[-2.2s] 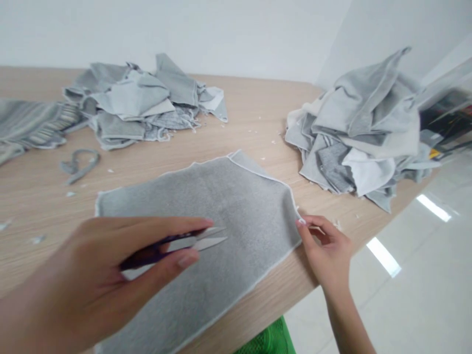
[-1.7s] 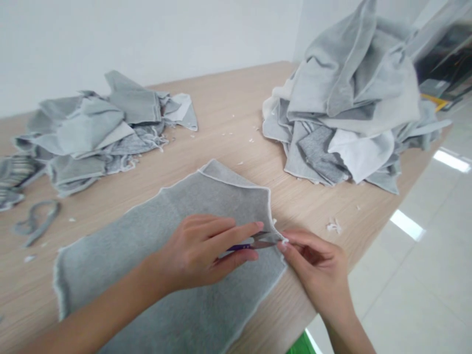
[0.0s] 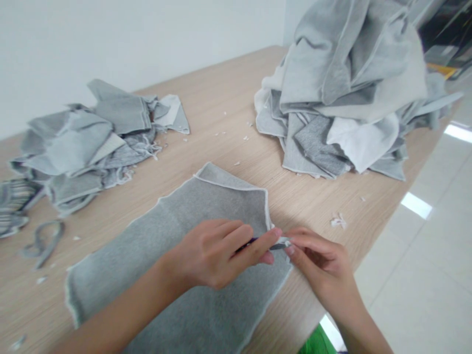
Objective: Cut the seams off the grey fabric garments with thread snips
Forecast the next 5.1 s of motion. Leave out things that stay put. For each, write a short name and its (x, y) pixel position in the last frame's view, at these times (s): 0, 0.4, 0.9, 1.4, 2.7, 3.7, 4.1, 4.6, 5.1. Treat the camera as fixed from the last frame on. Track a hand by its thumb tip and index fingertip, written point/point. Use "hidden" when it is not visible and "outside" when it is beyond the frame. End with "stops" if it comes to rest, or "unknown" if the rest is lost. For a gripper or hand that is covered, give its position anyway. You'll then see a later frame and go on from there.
purple thread snips: (258, 244) (261, 242) (274, 244) (248, 241) (261, 245) (263, 245) (263, 244) (258, 241) (249, 247)
grey fabric piece with white seams: (181, 258) (180, 259) (182, 262) (182, 261) (182, 264) (186, 266) (187, 269) (188, 268) (184, 267)
left hand: (268, 254)/(277, 234) (270, 254)/(278, 235) (271, 256)/(279, 234) (255, 249)/(263, 226) (268, 257)/(276, 236) (265, 251)/(277, 240) (264, 249)/(286, 237) (263, 248)/(275, 234) (258, 254)/(262, 227)
right hand: (285, 249)/(276, 240) (286, 249)/(278, 241) (285, 248)/(280, 241) (286, 246)/(280, 239) (286, 248)/(284, 242) (287, 249)/(285, 243) (287, 247)/(287, 243) (289, 249)/(291, 244) (284, 254)/(285, 243)

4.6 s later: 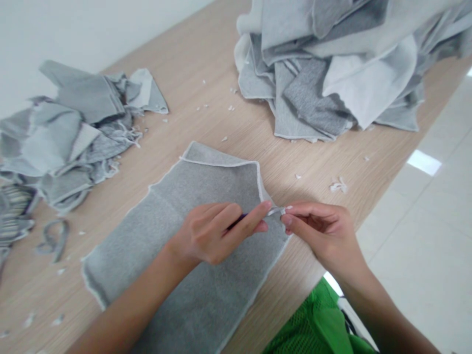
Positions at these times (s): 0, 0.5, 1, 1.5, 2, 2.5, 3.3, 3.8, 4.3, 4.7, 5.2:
purple thread snips: (249, 216) (239, 223) (243, 226) (245, 215) (237, 209) (235, 212) (223, 236) (227, 243) (223, 243) (218, 236) (218, 236)
grey fabric piece with white seams: (188, 248) (179, 250) (168, 257) (174, 260) (169, 279) (170, 285) (124, 336) stops
left hand: (256, 222)/(267, 207) (248, 229)/(251, 202) (251, 231)/(257, 207) (253, 222)/(257, 203) (245, 214)/(251, 198) (240, 217)/(249, 199) (226, 251)/(236, 224) (226, 246)/(237, 228) (222, 255)/(232, 229) (218, 246)/(229, 226) (219, 245)/(229, 225)
right hand: (281, 220)/(283, 215) (277, 226)/(276, 215) (270, 239)/(268, 222) (283, 244)/(261, 232) (269, 246)/(249, 242) (259, 243)/(251, 245) outside outside outside (153, 143)/(162, 130) (297, 181)/(303, 175)

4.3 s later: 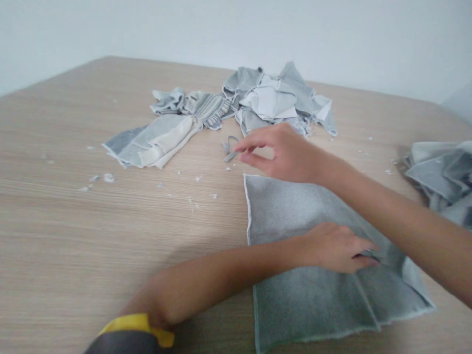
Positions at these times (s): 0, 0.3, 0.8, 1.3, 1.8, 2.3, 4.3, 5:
purple thread snips: (367, 255) (366, 247) (365, 247) (366, 246) (362, 250) hidden (353, 256) (360, 253)
right hand: (241, 161)/(234, 159) outside/(465, 183) (444, 268)/(438, 265) outside (254, 162)/(256, 170) (259, 154)/(251, 166) unknown

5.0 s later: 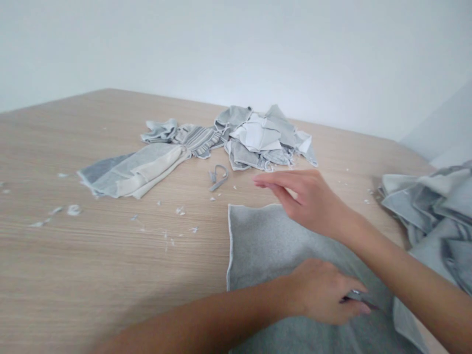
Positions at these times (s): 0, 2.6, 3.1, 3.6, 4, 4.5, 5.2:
purple thread snips: (355, 297) (330, 219) (342, 186) (336, 193) (336, 196) stops
grey fabric piece with white seams: (295, 275) (299, 227) (325, 230) (322, 235) (321, 241) (318, 242) (316, 243)
left hand: (372, 316)/(368, 299) (353, 215)/(344, 208) (346, 185)/(343, 189) (346, 193)/(346, 193) (348, 197)/(347, 195) stops
right hand: (271, 183)/(252, 183) (349, 199)/(338, 201) (359, 195)/(346, 198) (357, 196)/(349, 196) (355, 197)/(351, 197) stops

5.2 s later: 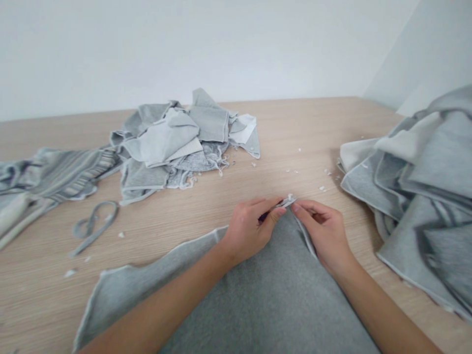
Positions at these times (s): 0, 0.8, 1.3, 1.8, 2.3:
grey fabric piece with white seams: (247, 297) (246, 306) stops

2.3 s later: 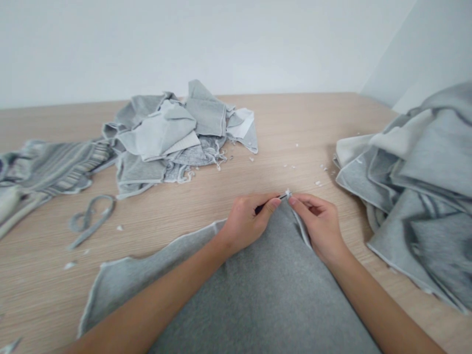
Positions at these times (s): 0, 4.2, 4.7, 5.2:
purple thread snips: (265, 206) hidden hidden outside
grey fabric piece with white seams: (243, 293) hidden outside outside
right hand: (288, 200)/(287, 200) outside outside unknown

